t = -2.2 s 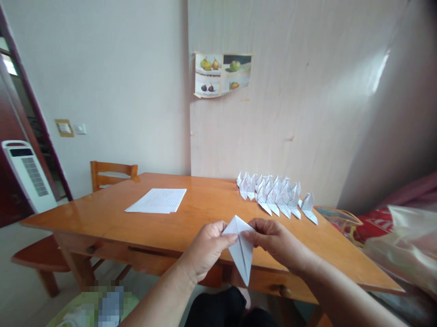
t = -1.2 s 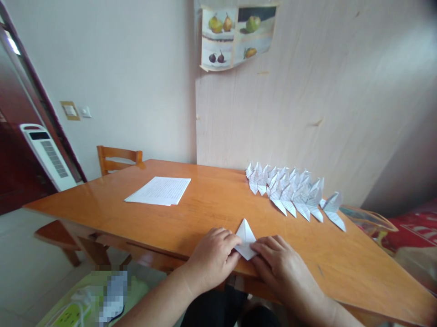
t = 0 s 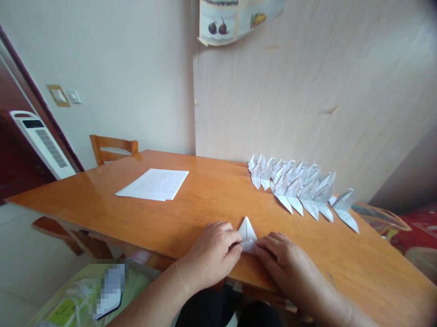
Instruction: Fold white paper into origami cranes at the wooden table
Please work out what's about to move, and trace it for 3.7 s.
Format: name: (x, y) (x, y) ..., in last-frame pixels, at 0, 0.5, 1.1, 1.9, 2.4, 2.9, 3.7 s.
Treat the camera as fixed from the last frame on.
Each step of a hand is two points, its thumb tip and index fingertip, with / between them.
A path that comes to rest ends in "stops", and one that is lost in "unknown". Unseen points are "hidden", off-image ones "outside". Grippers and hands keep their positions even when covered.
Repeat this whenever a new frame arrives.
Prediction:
left hand: (241, 247)/(241, 254) (238, 244)/(245, 237) (237, 244)/(248, 236) (238, 244)/(249, 246) stops
right hand: (259, 249)/(259, 259) (259, 246)/(261, 250) (259, 247)/(260, 250) (258, 247)/(256, 254) (262, 261)/(251, 250) (255, 268)/(248, 259) (269, 271)/(259, 264)

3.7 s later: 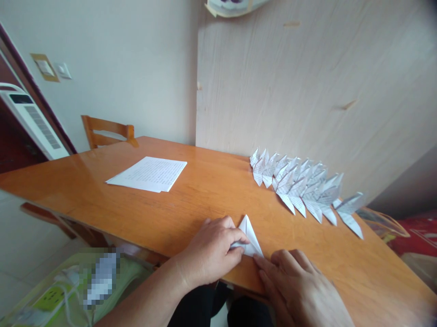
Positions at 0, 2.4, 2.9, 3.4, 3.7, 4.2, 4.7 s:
partly folded white origami paper: (249, 238) (248, 238) (247, 238) (246, 239) (246, 239) (249, 245) (259, 226)
left hand: (240, 250)/(250, 245) (238, 246)/(254, 244) (230, 243)/(253, 244) (226, 244)/(251, 244) (229, 245)/(241, 236) (236, 254)/(239, 251) (241, 236)/(230, 213)

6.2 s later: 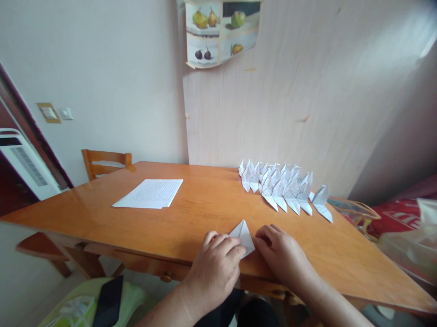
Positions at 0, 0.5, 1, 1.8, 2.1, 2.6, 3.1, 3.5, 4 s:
left hand: (236, 261)/(249, 256) (239, 262)/(248, 253) (229, 255)/(235, 256) (236, 244)/(234, 245) (235, 243)/(235, 244) (230, 235)/(234, 244) (238, 247)/(234, 243) (237, 244)/(234, 243) (236, 243)/(237, 240)
right hand: (262, 239)/(259, 245) (254, 261)/(250, 264) (254, 260)/(253, 266) (253, 246)/(257, 255) stops

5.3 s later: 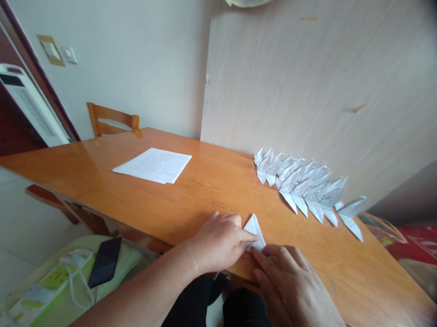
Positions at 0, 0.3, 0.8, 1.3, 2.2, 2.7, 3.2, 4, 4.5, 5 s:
partly folded white origami paper: (255, 234) (254, 233) (255, 237) (257, 238) (246, 232) (245, 230) (243, 231) (242, 230) (246, 234) (246, 233)
left hand: (248, 241)/(259, 242) (248, 242)/(259, 242) (247, 242)/(259, 244) (249, 241)/(259, 242) (230, 234)/(246, 226) (229, 238)/(242, 226) (223, 240)/(236, 235) (226, 238)/(234, 238) (236, 239)/(239, 240) (236, 241)/(237, 242)
right hand: (260, 273)/(251, 255) (254, 272)/(249, 261) (274, 279)/(262, 266) (282, 271)/(274, 279) (245, 247)/(250, 250) (243, 245)/(252, 250) (241, 247)/(253, 250) (241, 246)/(253, 249) (255, 252)/(253, 250) (245, 249)/(252, 250)

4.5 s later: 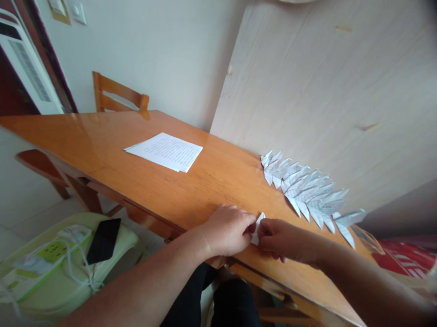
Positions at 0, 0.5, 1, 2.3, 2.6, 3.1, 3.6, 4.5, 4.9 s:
left hand: (248, 233)/(251, 234) (249, 235)/(249, 236) (243, 225)/(249, 226) (253, 232)/(249, 230) (252, 235)/(253, 230) (251, 235)/(261, 239) stops
right hand: (264, 247)/(263, 245) (255, 243)/(261, 245) (255, 241)/(263, 243) (258, 242)/(261, 245) (256, 246)/(265, 242) (262, 247)/(272, 245) (272, 252)/(277, 248) (285, 258)/(282, 251) (286, 258)/(283, 253)

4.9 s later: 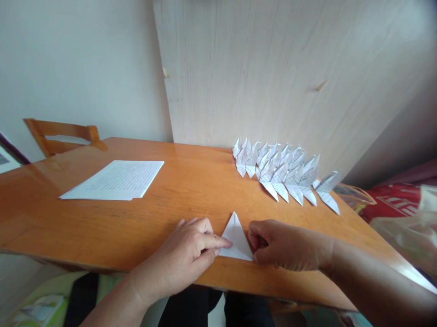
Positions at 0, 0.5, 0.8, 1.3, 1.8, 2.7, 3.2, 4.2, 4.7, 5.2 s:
partly folded white origami paper: (236, 240) (234, 239) (230, 240) (230, 243) outside outside outside outside outside outside
left hand: (217, 248)/(233, 246) (216, 246)/(232, 243) (214, 244)/(220, 238) (220, 257)/(216, 253) outside unknown
right hand: (264, 260)/(260, 255) (266, 249)/(265, 243) (272, 241)/(275, 237) (279, 266)/(281, 264) outside/(295, 280) outside unknown

